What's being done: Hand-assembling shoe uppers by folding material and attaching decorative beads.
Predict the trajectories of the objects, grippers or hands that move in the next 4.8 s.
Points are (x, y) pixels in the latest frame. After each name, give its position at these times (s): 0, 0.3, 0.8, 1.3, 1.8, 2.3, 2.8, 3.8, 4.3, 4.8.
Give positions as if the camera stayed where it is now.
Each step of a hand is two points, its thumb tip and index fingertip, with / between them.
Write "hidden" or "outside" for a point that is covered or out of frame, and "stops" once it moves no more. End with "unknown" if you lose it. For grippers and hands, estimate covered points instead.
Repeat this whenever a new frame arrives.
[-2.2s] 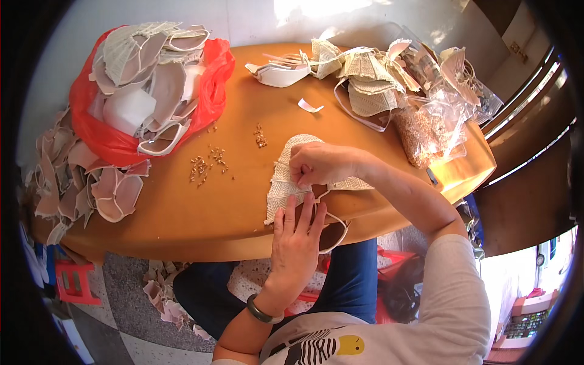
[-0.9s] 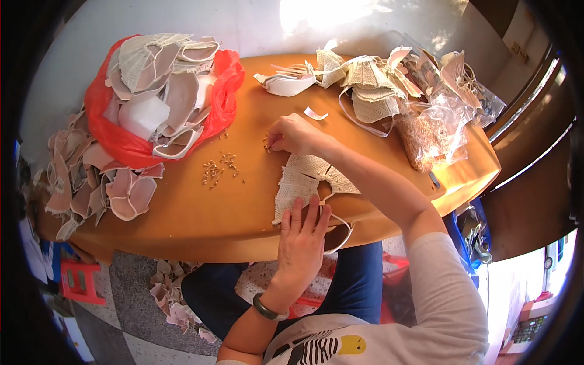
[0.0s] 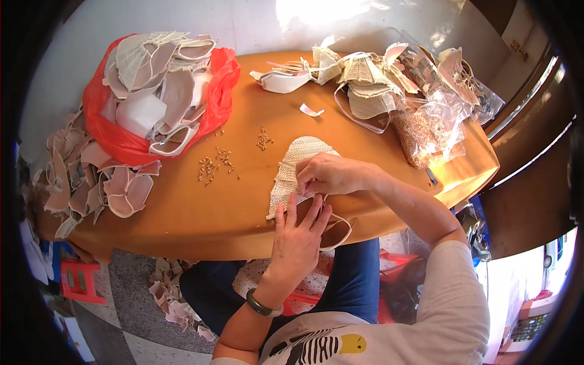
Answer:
cream woven shoe upper: (299, 181) (299, 180) (296, 181) (314, 184) (179, 67) (142, 68) (129, 63) (134, 64) stops
cream woven shoe upper: (397, 67) (397, 67) (397, 67) (397, 67) (397, 67) (397, 58) (415, 51) (266, 298) (269, 286) (250, 302)
left hand: (317, 237)/(328, 207) (319, 238)/(328, 207) (318, 237)/(327, 207) (313, 226)/(317, 222) (139, 23)/(142, 19) (130, 76)/(132, 65) (106, 86)/(111, 49) (235, 278)/(235, 246) (233, 296)/(224, 270) (203, 288)/(222, 270)
right hand: (309, 194)/(307, 193) (306, 193)/(305, 191) (304, 191)/(303, 188) (358, 136)/(355, 138) (362, 146)/(361, 147) (376, 63)/(380, 63) (427, 35)/(422, 36) (323, 317)/(304, 320) (291, 276)/(269, 268) (240, 273)/(220, 252)

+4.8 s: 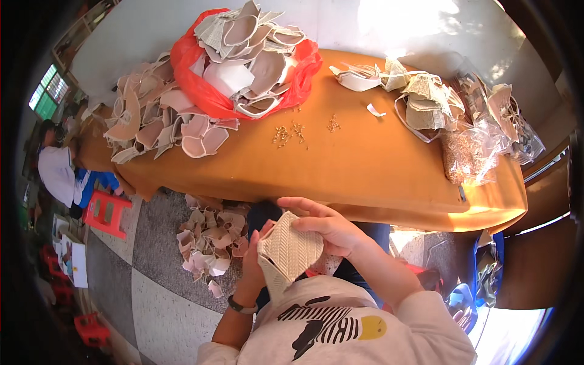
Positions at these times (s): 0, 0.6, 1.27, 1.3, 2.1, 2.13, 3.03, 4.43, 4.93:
cream woven shoe upper: (288, 250) (259, 214) (270, 209) (271, 210) (268, 215) (268, 214) (280, 206) (301, 205) (282, 198)
left hand: (249, 231)/(270, 221) (256, 230)/(255, 224) (284, 242)/(280, 218) (286, 245)/(281, 218) (288, 228)/(277, 212) (289, 228)/(278, 212) (297, 220)/(289, 204) (298, 213)/(297, 203) (291, 207)/(287, 198)
right hand: (295, 217)/(281, 199) (285, 111)/(293, 109) (328, 146)/(323, 138) (331, 145)/(327, 137) (324, 146)/(326, 146) (325, 146)/(326, 145) (322, 175)/(322, 172) (309, 207)/(316, 188) (326, 149)/(325, 146)

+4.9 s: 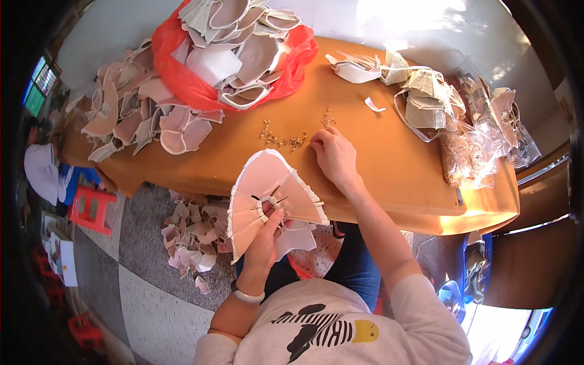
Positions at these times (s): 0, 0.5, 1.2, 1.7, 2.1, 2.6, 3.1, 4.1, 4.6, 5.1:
cream woven shoe upper: (269, 201) (281, 207) (271, 204) (275, 200) (276, 200) (280, 204) (271, 203) (281, 195) (279, 197) (290, 201)
left hand: (279, 211)/(274, 200) (284, 210)/(281, 198) (278, 209)/(273, 196) (275, 200)/(271, 191) (276, 200)/(274, 189) (279, 199)/(282, 193) (272, 201)/(267, 190) (281, 198)/(280, 192) (282, 202)/(282, 198) (282, 203)/(284, 201)
right hand: (316, 146)/(316, 143) (293, 208)/(294, 203) (294, 197)/(298, 189) (310, 130)/(310, 129) (301, 196)/(298, 193) (293, 201)/(294, 196) (294, 186)/(301, 181) (296, 197)/(295, 193) (296, 192)/(300, 186) (306, 141)/(306, 138)

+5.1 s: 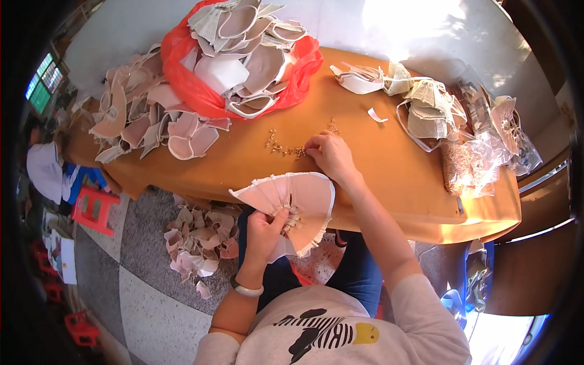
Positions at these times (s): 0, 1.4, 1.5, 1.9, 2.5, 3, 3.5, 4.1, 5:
cream woven shoe upper: (294, 208) (298, 216) (296, 215) (297, 214) (298, 224) (301, 214) (304, 215) (308, 224) (324, 231)
left hand: (286, 210)/(288, 208) (289, 217)/(290, 211) (288, 215)/(289, 209) (288, 214)/(287, 208) (298, 217)/(297, 208) (291, 214)/(288, 206) (290, 212)/(289, 205) (304, 212)/(303, 203) (314, 216)/(312, 210)
right hand: (311, 150)/(311, 147) (303, 163)/(307, 160) (299, 158)/(302, 157) (304, 175)/(300, 172) (299, 206)/(302, 201) (305, 155)/(309, 155) (307, 181)/(304, 180) (305, 207)/(304, 190) (321, 210)/(319, 204)

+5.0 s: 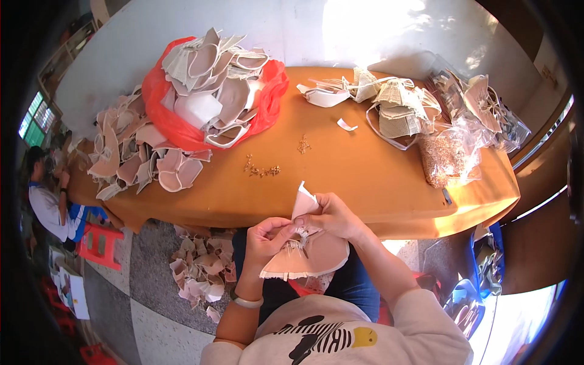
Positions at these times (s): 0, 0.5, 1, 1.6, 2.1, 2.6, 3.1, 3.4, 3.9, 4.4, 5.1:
cream woven shoe upper: (305, 242) (316, 241) (326, 207) (325, 184) (341, 175) (335, 172) (340, 171) (341, 173) (340, 172) (335, 175) (334, 178)
left hand: (294, 230)/(292, 224) (297, 224)/(295, 219) (323, 218)/(320, 210) (307, 197)/(288, 165) (329, 180)/(338, 166) (340, 198)/(345, 179) (335, 194)/(346, 178) (335, 196)/(348, 181) (337, 197)/(350, 184) (357, 207)/(355, 186) (358, 224)/(354, 188)
right hand: (298, 223)/(296, 218) (305, 217)/(310, 212) (324, 201)/(319, 200) (346, 177)/(342, 182) (368, 176)/(390, 150) (314, 148)/(314, 145) (354, 167)/(352, 165) (364, 186)/(361, 184) (360, 186)/(361, 180) (361, 186)/(361, 178) (318, 144)/(316, 142)

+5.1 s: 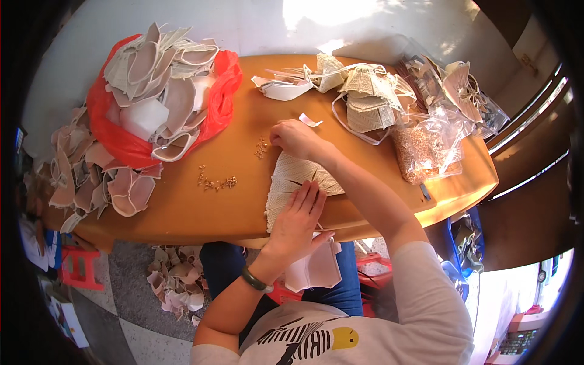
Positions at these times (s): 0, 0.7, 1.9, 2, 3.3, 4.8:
left hand: (331, 231)/(323, 193) (334, 234)/(325, 192) (321, 241)/(324, 195) (321, 241)/(324, 196) (321, 240)/(324, 194) (326, 236)/(327, 194)
right hand: (279, 143)/(277, 141) (328, 183)/(325, 180) (270, 144)/(272, 142) (272, 145)/(273, 143) (325, 181)/(324, 174) (333, 179)/(327, 175)

